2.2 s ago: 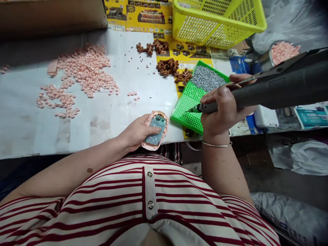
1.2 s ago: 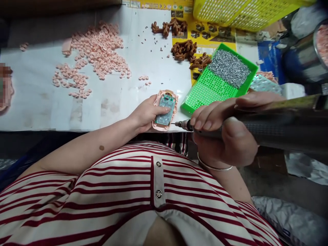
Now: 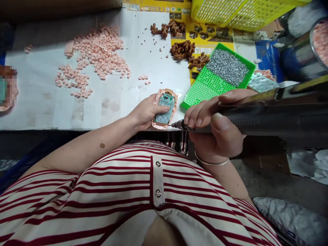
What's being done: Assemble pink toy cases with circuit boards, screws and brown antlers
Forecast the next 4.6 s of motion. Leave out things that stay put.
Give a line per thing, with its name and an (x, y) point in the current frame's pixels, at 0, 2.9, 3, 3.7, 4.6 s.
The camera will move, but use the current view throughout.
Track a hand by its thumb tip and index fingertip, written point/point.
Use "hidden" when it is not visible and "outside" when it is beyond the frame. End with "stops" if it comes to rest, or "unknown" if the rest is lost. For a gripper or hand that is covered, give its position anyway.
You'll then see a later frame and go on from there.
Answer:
pink toy case with fitted circuit board: (164, 109) (115, 107) (115, 108) (118, 106) (119, 106)
loose bunch of brown antlers: (168, 29) (168, 29) (168, 29) hidden (124, 48)
dense bunch of brown antlers: (182, 50) (182, 50) (177, 55) (154, 48) (173, 59)
left hand: (174, 111)/(174, 100) (118, 105)/(126, 94) (118, 106)/(126, 95) (121, 100)/(129, 93) (123, 102)/(129, 93)
right hand: (212, 120)/(222, 101) (182, 51)/(183, 38) (184, 65)/(180, 54) unknown

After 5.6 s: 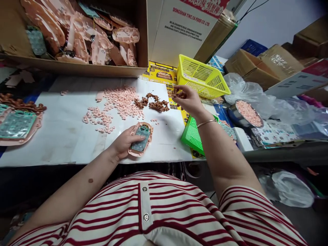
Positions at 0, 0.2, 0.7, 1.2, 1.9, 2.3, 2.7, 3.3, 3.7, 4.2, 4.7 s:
pink toy case with fitted circuit board: (140, 139) (140, 141) (153, 156) (159, 163) (181, 176) (162, 158) (171, 169) (174, 170) (173, 167) (177, 171) (178, 171)
brown antler piece: (180, 95) (155, 127) (160, 129) (166, 139) (166, 142) (162, 146) (164, 130) (159, 131) (157, 133) (159, 136) (160, 139)
left hand: (147, 138)/(146, 130) (145, 139)/(146, 129) (149, 144)/(149, 131) (152, 146)/(151, 133) (159, 155)/(161, 143) (152, 145)/(152, 137) (160, 154)/(158, 144) (162, 156)/(159, 146) (162, 155)/(158, 144) (162, 159)/(160, 148) (163, 162)/(161, 153)
right hand: (171, 102)/(169, 92) (158, 128)/(149, 114) (159, 135)/(157, 134) (166, 138)/(164, 132) (158, 144)/(160, 142) (160, 149)/(158, 144) (170, 136)/(168, 130) (166, 138)/(164, 133) (165, 140)/(164, 135) (169, 138)/(163, 132) (164, 142)/(163, 136)

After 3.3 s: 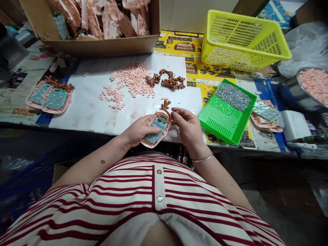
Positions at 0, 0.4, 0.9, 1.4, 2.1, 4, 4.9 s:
pink toy case with fitted circuit board: (156, 130) (156, 129) (157, 132) (158, 134) (155, 131) (57, 97) (57, 97)
brown antler piece: (166, 107) (164, 109) (166, 112) (167, 116) (162, 113) (66, 84) (66, 84)
left hand: (165, 131)/(165, 122) (165, 130)/(165, 121) (165, 133)/(166, 125) (166, 137)/(167, 130) (163, 132)/(165, 127) outside (144, 35)/(146, 18)
right hand: (172, 113)/(172, 110) (170, 115)/(172, 111) (174, 113)/(171, 109) (168, 118)/(170, 112) (169, 114)/(168, 110) (159, 119)/(157, 122) (172, 84)/(155, 95)

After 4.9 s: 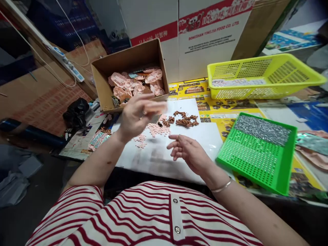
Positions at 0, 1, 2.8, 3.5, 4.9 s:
pink toy case shell: (154, 108) (162, 154) (148, 153) (159, 156) (166, 160)
green circuit board: hidden hidden (165, 173) (171, 176) (180, 173)
small round black speaker: (160, 124) (175, 143) hidden (176, 160) (170, 149)
left hand: (156, 113)/(157, 105) (161, 155)/(173, 151) (147, 159)/(162, 140) (154, 162)/(168, 151) (171, 168)/(177, 152)
right hand: (178, 137)/(169, 140) (175, 160)/(176, 147) (176, 194)/(167, 197) (183, 166)/(172, 164) (174, 156)/(170, 147)

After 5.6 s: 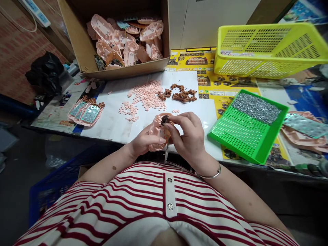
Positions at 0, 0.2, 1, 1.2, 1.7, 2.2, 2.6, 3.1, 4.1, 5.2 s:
pink toy case shell: (160, 132) (159, 133) (154, 127) (151, 128) (148, 127) (155, 141) (156, 140) (156, 140) (159, 142) (157, 139)
green circuit board: (167, 153) (167, 150) (165, 143) (156, 146) (169, 135) (176, 125) (175, 126) (174, 130) (172, 127) (163, 138)
small round black speaker: (165, 120) (166, 121) (154, 115) (150, 118) (147, 116) (159, 130) (160, 129) (160, 129) (160, 131) (156, 126)
left hand: (167, 142)/(173, 119) (171, 141)/(172, 121) (158, 116)/(156, 112) (156, 120)/(153, 115) (153, 117)/(150, 112) (164, 134)/(164, 128) (164, 133)/(163, 127) (162, 132)/(162, 127) (163, 137)/(165, 131) (160, 134)/(163, 127)
right hand: (168, 123)/(167, 120) (166, 124)/(166, 122) (167, 147)/(167, 123) (176, 141)/(173, 125) (170, 138)/(173, 137) (174, 123)/(179, 118) (175, 122)/(176, 119) (178, 147)/(173, 123) (170, 133)/(170, 125) (160, 153)/(161, 137)

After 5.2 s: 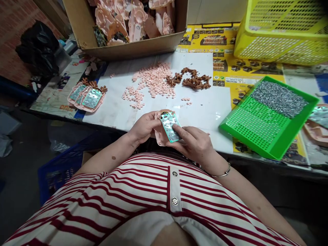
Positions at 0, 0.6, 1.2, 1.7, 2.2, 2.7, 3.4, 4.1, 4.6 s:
pink toy case shell: (165, 128) (165, 125) (164, 125) (165, 124) (163, 128) (168, 126) (171, 126) (190, 128) (215, 137)
green circuit board: (171, 127) (168, 127) (167, 127) (167, 126) (164, 130) (168, 127) (171, 126) (190, 128) (215, 137)
left hand: (168, 122)/(172, 115) (169, 117)/(169, 112) (168, 119)/(170, 112) (167, 120)/(170, 112) (169, 123)/(171, 115) (176, 126)/(176, 113) (179, 126)/(180, 115) (199, 130)/(201, 121) (230, 141)/(229, 132)
right hand: (167, 143)/(170, 126) (163, 143)/(169, 126) (162, 143)/(169, 128) (161, 143)/(167, 128) (161, 139)/(166, 114) (162, 138)/(170, 114) (174, 127)/(173, 111) unknown

